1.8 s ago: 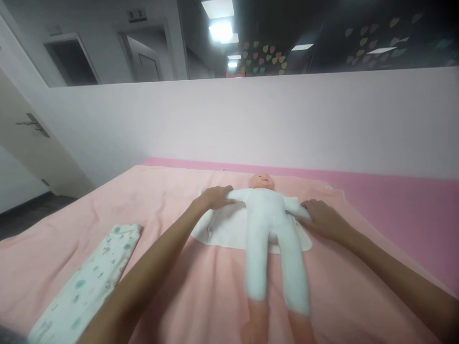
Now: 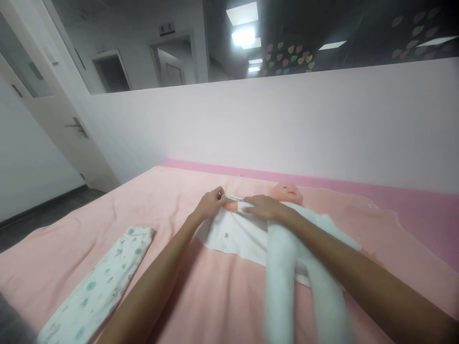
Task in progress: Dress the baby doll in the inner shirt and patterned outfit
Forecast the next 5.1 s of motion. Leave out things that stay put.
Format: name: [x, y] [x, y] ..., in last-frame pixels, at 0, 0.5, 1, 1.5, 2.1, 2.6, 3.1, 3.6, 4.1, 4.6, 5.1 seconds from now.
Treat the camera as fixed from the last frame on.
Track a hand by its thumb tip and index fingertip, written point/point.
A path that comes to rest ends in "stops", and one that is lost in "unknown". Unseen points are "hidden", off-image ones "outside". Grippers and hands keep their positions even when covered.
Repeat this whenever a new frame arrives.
baby doll: [289, 240] [289, 243] [293, 241] [286, 236] [246, 226] [248, 231] [249, 233] [252, 239] [246, 235] [244, 229] [248, 223]
white inner shirt: [247, 234] [248, 235] [252, 234] [249, 234] [277, 245] [282, 246] [283, 246] [283, 246] [281, 245] [277, 245] [284, 244]
left hand: [225, 199]/[223, 201] [226, 199]/[223, 201] [234, 204]/[230, 202] [236, 200]/[236, 202] [239, 197]/[238, 199] [226, 197]/[226, 203] [242, 190]/[242, 183] [288, 218]/[294, 212] [289, 220]/[282, 204] [288, 217]/[278, 211] [294, 220]/[285, 210]
right hand: [243, 210]/[241, 203] [243, 209]/[245, 210] [311, 215]/[304, 200] [314, 219]/[308, 214] [281, 213]/[278, 206] [278, 220]/[279, 210] [291, 232]/[287, 229] [315, 213]/[297, 215] [306, 224]/[301, 217] [301, 225]/[301, 223] [311, 220]/[310, 218]

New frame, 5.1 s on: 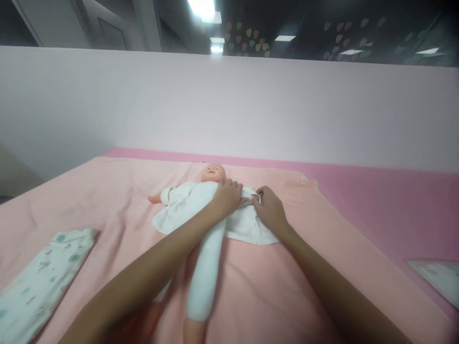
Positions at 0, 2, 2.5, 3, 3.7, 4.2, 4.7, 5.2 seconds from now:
baby doll: [205, 208] [219, 211] stops
white inner shirt: [237, 222] [218, 207] [218, 207] [217, 207] [217, 208] [219, 208] stops
left hand: [245, 200]/[238, 192] [188, 188]/[183, 190] [180, 193]/[175, 198] [175, 204]/[177, 194] [172, 224]/[165, 228] [167, 216]/[160, 222] [158, 227]/[155, 217] [188, 185]/[184, 192]
right hand: [257, 197]/[257, 196] [249, 198]/[252, 195] [260, 200]/[259, 196] [259, 206]/[255, 194] [251, 229]/[259, 228] [264, 221]/[269, 220] [267, 227]/[272, 226] [259, 210]/[256, 212]

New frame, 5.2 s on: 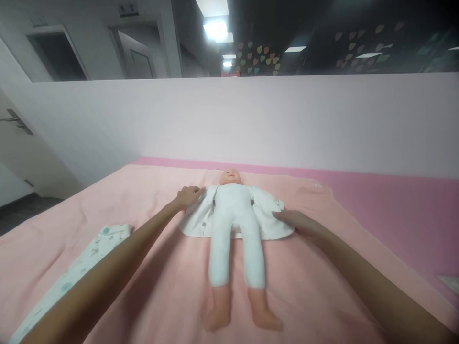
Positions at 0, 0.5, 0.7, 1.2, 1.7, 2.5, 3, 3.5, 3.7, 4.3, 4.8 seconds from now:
left hand: [206, 189]/[202, 195] [212, 184]/[207, 188] [214, 185]/[209, 189] [218, 184]/[213, 190] [219, 183]/[213, 187] [251, 178]/[254, 174] [245, 181]/[250, 184] [256, 183]/[259, 181] [254, 184]/[257, 184] [272, 201]/[265, 197] [266, 195]/[264, 195]
right hand: [272, 213]/[270, 215] [270, 190]/[268, 197] [264, 189]/[270, 196] [257, 184]/[258, 190] [253, 184]/[250, 186] [254, 182]/[252, 177] [260, 182]/[259, 185] [278, 199]/[279, 200] [284, 205]/[285, 204] [287, 221]/[289, 213] [290, 218]/[293, 214]

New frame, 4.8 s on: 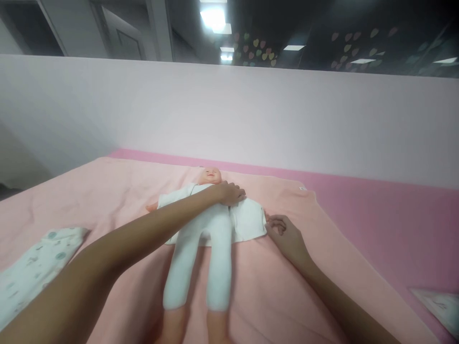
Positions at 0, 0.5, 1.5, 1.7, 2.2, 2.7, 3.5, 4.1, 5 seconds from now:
white inner shirt: [213, 213] [212, 215] [209, 216] [209, 216] [211, 217] [206, 218] [205, 218] [203, 220] [209, 219]
left hand: [245, 199]/[244, 198] [243, 194]/[240, 195] [232, 199]/[234, 203] [233, 196]/[231, 199] [231, 201]/[234, 192] [170, 249]/[186, 233] [177, 260]/[183, 261] [167, 248]/[174, 251] [151, 231]/[149, 222]
right hand: [268, 226]/[272, 221] [264, 234]/[261, 222] [249, 256]/[236, 247] [250, 256]/[236, 248] [252, 259]/[238, 253] [249, 260]/[236, 254] [235, 265]/[226, 262] [235, 264]/[227, 261] [247, 250]/[245, 248]

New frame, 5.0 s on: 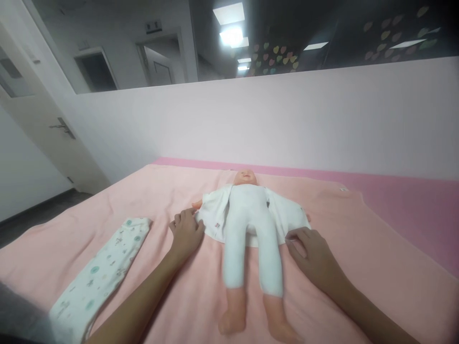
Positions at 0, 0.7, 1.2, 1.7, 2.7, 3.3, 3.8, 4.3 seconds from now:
white inner shirt: [251, 212] [222, 214] stops
patterned baby pants: [102, 269] [102, 269] [105, 285] [53, 314] [309, 216] [271, 220] [289, 243] [261, 248]
left hand: [200, 221]/[196, 214] [175, 216]/[172, 207] [132, 228]/[123, 229] [105, 203]/[109, 202] [286, 106]/[269, 118] [250, 120]/[239, 140] [280, 185]/[272, 186] [289, 187]/[274, 189]
right hand: [291, 243]/[289, 241] [308, 254]/[306, 248] unknown

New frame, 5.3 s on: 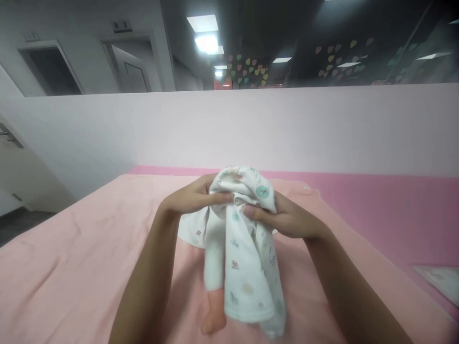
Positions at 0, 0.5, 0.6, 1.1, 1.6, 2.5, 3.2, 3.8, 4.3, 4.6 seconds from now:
patterned baby pants: [250, 239] [250, 221] [244, 232] [260, 219] [263, 211] [231, 340] outside [243, 303] [245, 284] [243, 285]
left hand: [235, 202]/[237, 197] [233, 219]/[241, 203] [234, 201]/[234, 194] [242, 223]/[242, 215] [251, 206]/[255, 204] [225, 338]/[225, 322] [204, 332]/[211, 337] [208, 288]/[207, 283] [211, 300]/[217, 248] [246, 251]/[238, 249]
right hand: [243, 220]/[227, 207] [257, 214]/[236, 191] [251, 230]/[228, 210] [269, 200]/[249, 181] [279, 220]/[249, 194] [219, 342]/[211, 319] [235, 333]/[223, 303] [226, 298]/[223, 283] [251, 250]/[250, 246] [252, 252]/[249, 249]

